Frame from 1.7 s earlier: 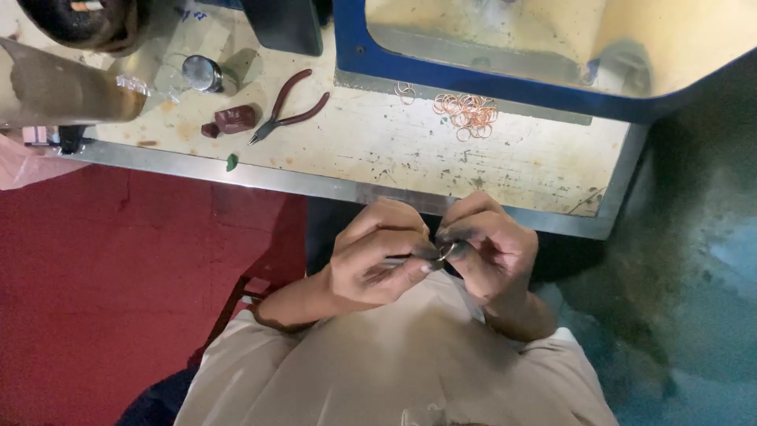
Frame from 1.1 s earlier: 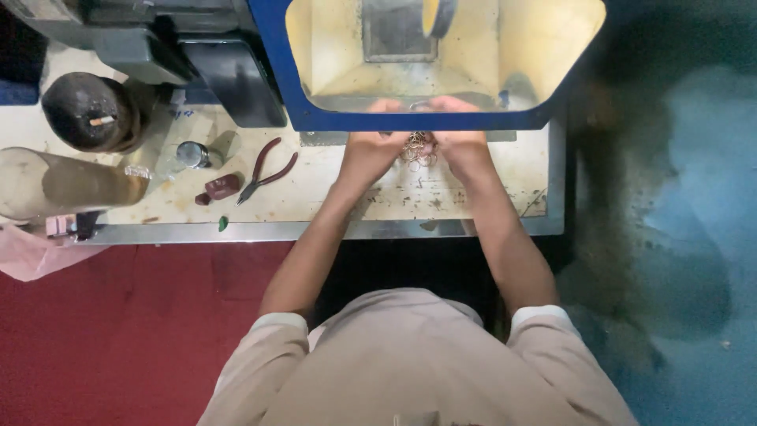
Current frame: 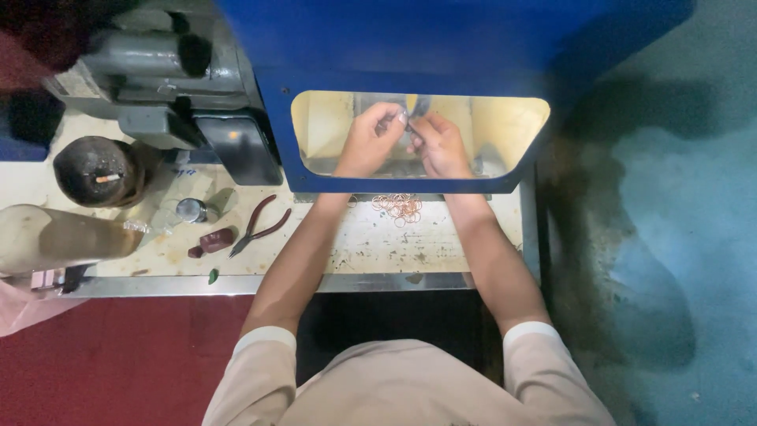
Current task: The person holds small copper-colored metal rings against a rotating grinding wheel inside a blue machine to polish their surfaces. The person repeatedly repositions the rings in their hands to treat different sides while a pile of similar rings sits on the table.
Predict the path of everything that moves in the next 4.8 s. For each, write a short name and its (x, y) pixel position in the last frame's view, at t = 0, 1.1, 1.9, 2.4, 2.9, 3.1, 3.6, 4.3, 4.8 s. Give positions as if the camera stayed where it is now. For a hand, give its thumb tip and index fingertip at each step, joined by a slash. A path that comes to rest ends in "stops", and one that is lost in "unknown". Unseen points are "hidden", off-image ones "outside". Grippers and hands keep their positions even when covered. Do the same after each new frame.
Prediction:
left hand: (405, 117)/(407, 114) (408, 122)/(407, 115) (400, 114)/(398, 110) (403, 112)/(403, 106) (405, 115)/(406, 115) (401, 112)/(406, 114) (405, 117)/(404, 115) (407, 122)/(410, 129) (410, 124)/(413, 127)

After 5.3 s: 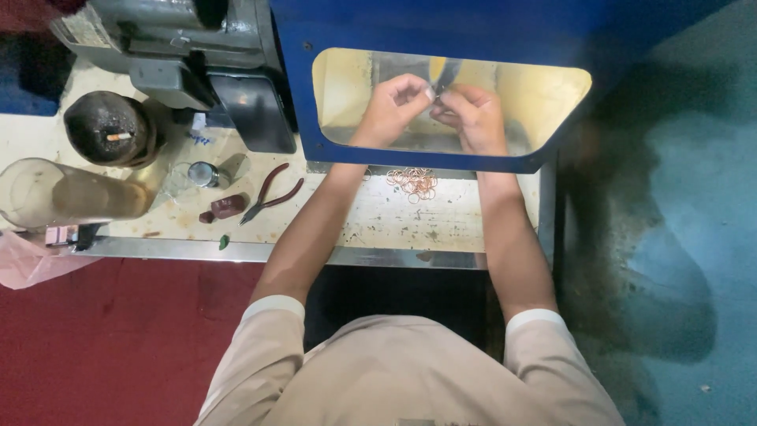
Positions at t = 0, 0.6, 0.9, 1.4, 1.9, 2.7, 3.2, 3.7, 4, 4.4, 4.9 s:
left hand: (434, 92)/(434, 98) (422, 88)/(424, 92) (432, 92)/(437, 95) (422, 88)/(424, 83) (428, 87)/(432, 86) (430, 85)/(432, 83) (433, 88)/(434, 84) (433, 88)/(436, 85) (427, 91)/(430, 84) (427, 98)/(428, 95) (426, 88)/(430, 85)

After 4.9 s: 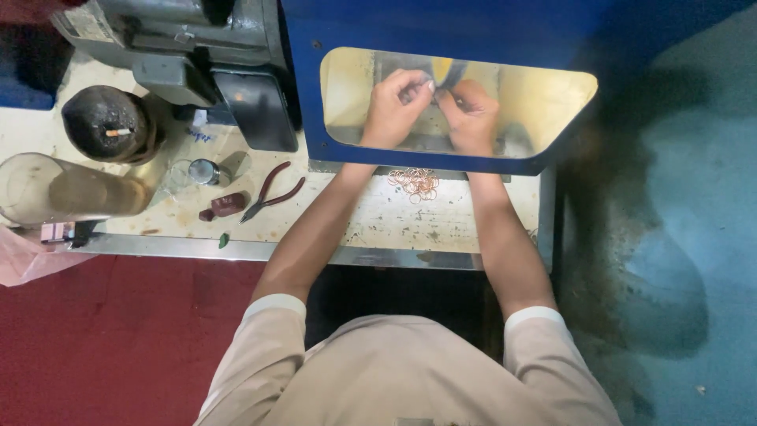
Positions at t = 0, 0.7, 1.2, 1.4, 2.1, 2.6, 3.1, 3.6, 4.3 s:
right hand: (439, 90)/(442, 99) (439, 89)/(440, 98) (433, 97)/(438, 103) (432, 102)/(434, 102) (438, 91)/(440, 107) (437, 92)/(439, 103) (431, 98)/(436, 93) (431, 91)/(431, 91) (425, 101)/(432, 102)

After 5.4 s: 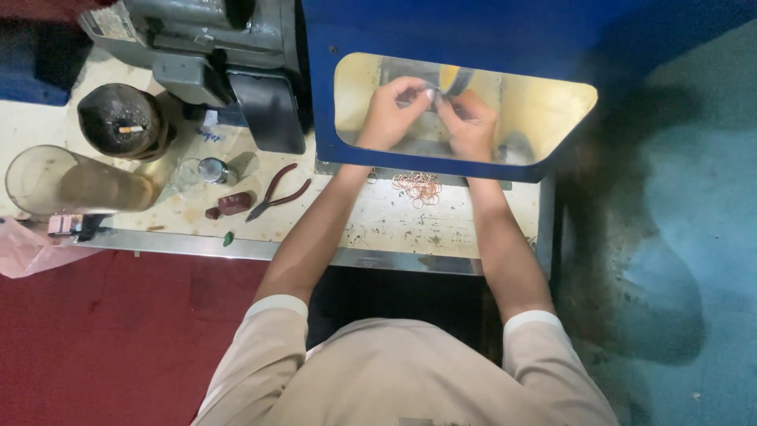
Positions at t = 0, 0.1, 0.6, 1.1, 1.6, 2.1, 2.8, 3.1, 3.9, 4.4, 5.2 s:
small metal ring: (434, 93) (436, 100) (434, 93) (439, 98) (434, 94) (397, 101) (409, 106) (415, 108) (434, 105) (426, 104) (433, 103)
green polishing compound piece: hidden hidden hidden hidden hidden (405, 145) (436, 98) (420, 144) hidden hidden hidden
left hand: (434, 93)/(429, 85) (430, 99)/(433, 96) (432, 93)/(434, 89) (441, 95)/(442, 91) (435, 95)/(436, 89) (397, 99)/(391, 99) (412, 161)/(407, 164) (414, 108)/(408, 104) (431, 109)/(433, 97) (422, 101)/(429, 93) (428, 98)/(427, 108)
right hand: (436, 98)/(439, 100) (437, 105)/(440, 105) (437, 97)/(438, 97) (443, 103)/(447, 108) (435, 93)/(437, 100) (401, 162)/(399, 144) (434, 102)/(468, 74) (420, 156)/(420, 143) (435, 109)/(439, 112) (425, 112)/(429, 109) (433, 107)/(428, 104)

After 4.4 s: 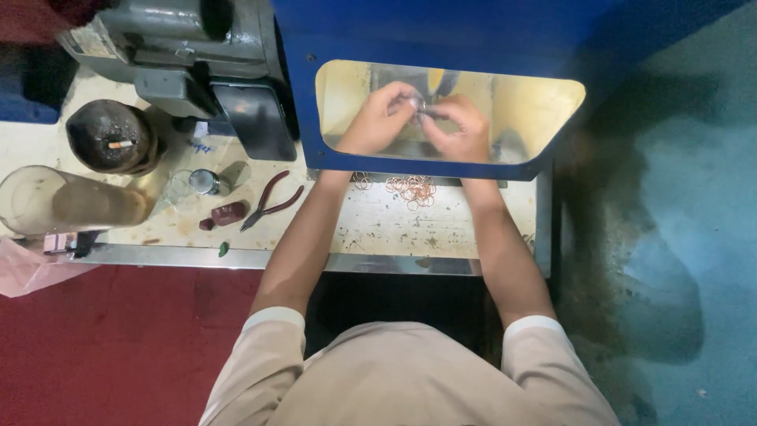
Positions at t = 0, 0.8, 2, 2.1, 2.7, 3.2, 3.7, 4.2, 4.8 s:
small metal ring: (419, 105) (426, 104) (427, 97) (429, 107) (435, 113) (427, 97) (427, 107) (429, 100) (427, 98)
left hand: (414, 102)/(421, 93) (420, 99)/(419, 109) (427, 99)/(427, 96) (426, 110)/(424, 108) (432, 114)/(431, 117) (424, 91)/(428, 91) (425, 103)/(431, 98) (428, 97)/(431, 94) (426, 94)/(430, 92)
right hand: (418, 113)/(422, 110) (426, 108)/(421, 105) (426, 95)/(429, 103) (425, 102)/(426, 110) (437, 114)/(431, 118) (429, 100)/(433, 106) (431, 114)/(435, 108) (433, 105)/(435, 107) (432, 102)/(433, 104)

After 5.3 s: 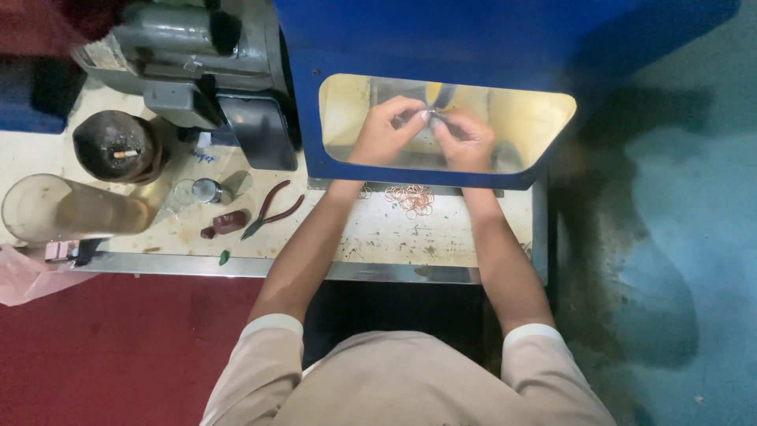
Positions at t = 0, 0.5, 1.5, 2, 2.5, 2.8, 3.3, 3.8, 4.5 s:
small metal ring: (429, 112) (426, 110) (425, 116) (398, 101) (402, 98) (404, 101) (417, 119) (422, 109) (424, 111)
green polishing compound piece: hidden hidden hidden (409, 159) (426, 113) (417, 143) hidden hidden hidden
left hand: (427, 113)/(430, 106) (428, 106)/(429, 104) (422, 118)/(422, 106) (402, 104)/(400, 98) (404, 101)/(399, 93) (406, 105)/(400, 94) (419, 119)/(421, 111) (424, 109)/(424, 103) (424, 110)/(426, 106)
right hand: (432, 118)/(436, 118) (430, 112)/(432, 118) (426, 119)/(434, 119) (407, 177)/(407, 163) (425, 114)/(456, 97) (416, 150)/(432, 120) (420, 126)/(426, 122) (425, 112)/(430, 114) (427, 114)/(432, 117)

